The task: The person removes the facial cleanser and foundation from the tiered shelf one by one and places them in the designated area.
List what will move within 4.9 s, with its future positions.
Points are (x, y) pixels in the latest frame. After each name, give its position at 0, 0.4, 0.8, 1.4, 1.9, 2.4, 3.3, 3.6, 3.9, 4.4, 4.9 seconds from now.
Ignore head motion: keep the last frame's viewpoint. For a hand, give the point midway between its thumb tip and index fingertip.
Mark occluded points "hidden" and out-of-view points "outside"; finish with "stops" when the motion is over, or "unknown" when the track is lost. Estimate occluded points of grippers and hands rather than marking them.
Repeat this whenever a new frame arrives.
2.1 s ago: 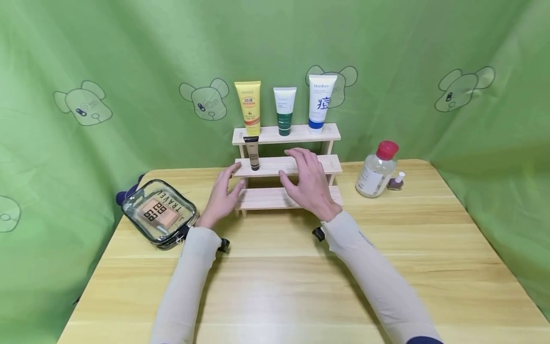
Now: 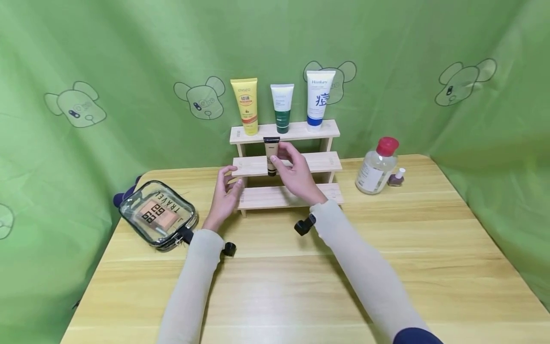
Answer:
small beige foundation tube: (272, 156) (291, 162) (314, 172) (345, 184) (354, 198) (350, 210) (350, 217) stops
right hand: (286, 152) (305, 160) (328, 170) (358, 180) (367, 192) (363, 200) (363, 206) (368, 200) (363, 181) (354, 137) (344, 110)

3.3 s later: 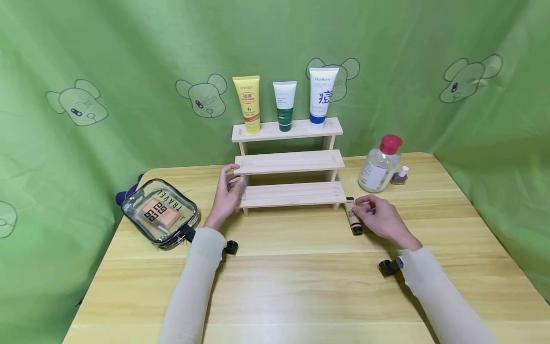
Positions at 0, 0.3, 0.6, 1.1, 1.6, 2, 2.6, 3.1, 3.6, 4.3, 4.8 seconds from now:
white and blue cleanser tube: (321, 96) (321, 96) (321, 96) (321, 96) (321, 96) (321, 96) (321, 96) (321, 96) (326, 99) (338, 126) (355, 151)
right hand: (366, 205) (371, 199) (366, 180) (357, 135) (347, 107) (348, 94) (339, 91) (333, 95) (338, 99) (351, 124) (368, 148)

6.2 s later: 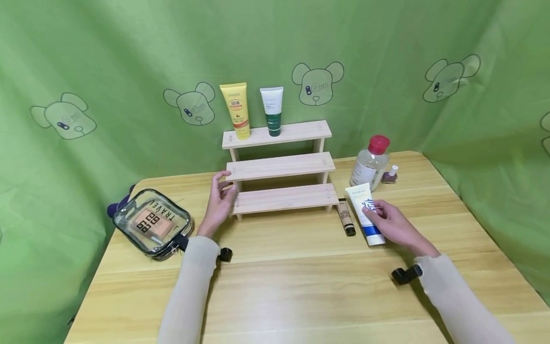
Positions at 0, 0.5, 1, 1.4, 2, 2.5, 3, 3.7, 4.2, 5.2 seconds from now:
right hand: (377, 206) (379, 211) (379, 208) (380, 205) (371, 175) (353, 144) (329, 119) (298, 115) (288, 109) (293, 111)

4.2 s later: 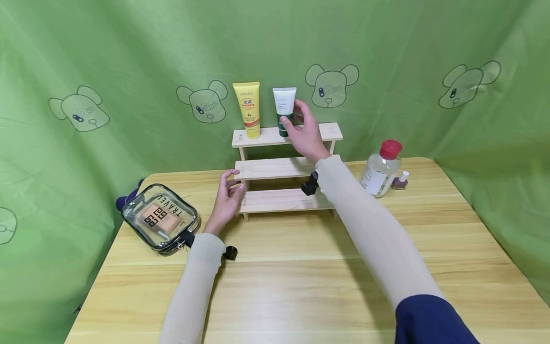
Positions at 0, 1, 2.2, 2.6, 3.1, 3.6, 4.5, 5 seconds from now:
white and green cleanser tube: (284, 111) (293, 113) (323, 125) (340, 134) (357, 150) (371, 169) (390, 196) (391, 211)
right hand: (299, 110) (305, 112) (335, 125) (351, 134) (368, 149) (382, 167) (401, 194) (403, 208)

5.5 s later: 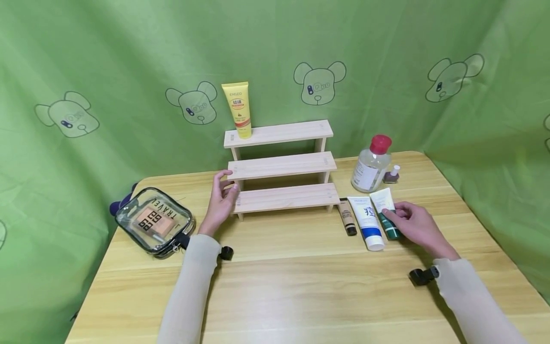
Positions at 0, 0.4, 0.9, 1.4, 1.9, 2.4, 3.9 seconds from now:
right hand: (399, 207) (403, 207) (404, 204) (393, 186) (370, 171) (353, 147) (295, 121)

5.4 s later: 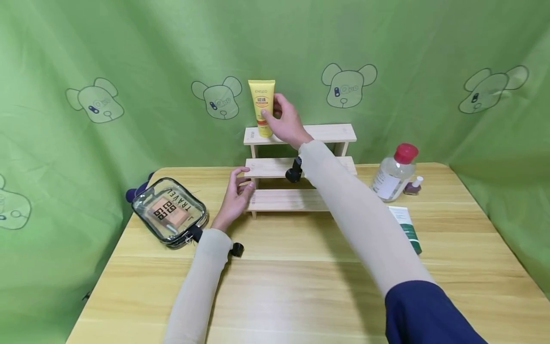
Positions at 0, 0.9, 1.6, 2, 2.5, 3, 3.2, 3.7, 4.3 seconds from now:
yellow cleanser tube: (263, 107) (271, 108) (295, 115) (313, 120) (331, 129) (351, 141) (359, 147) (377, 165) (394, 187)
right hand: (277, 105) (284, 106) (308, 113) (325, 117) (344, 126) (363, 135) (371, 142) (388, 158) (407, 182)

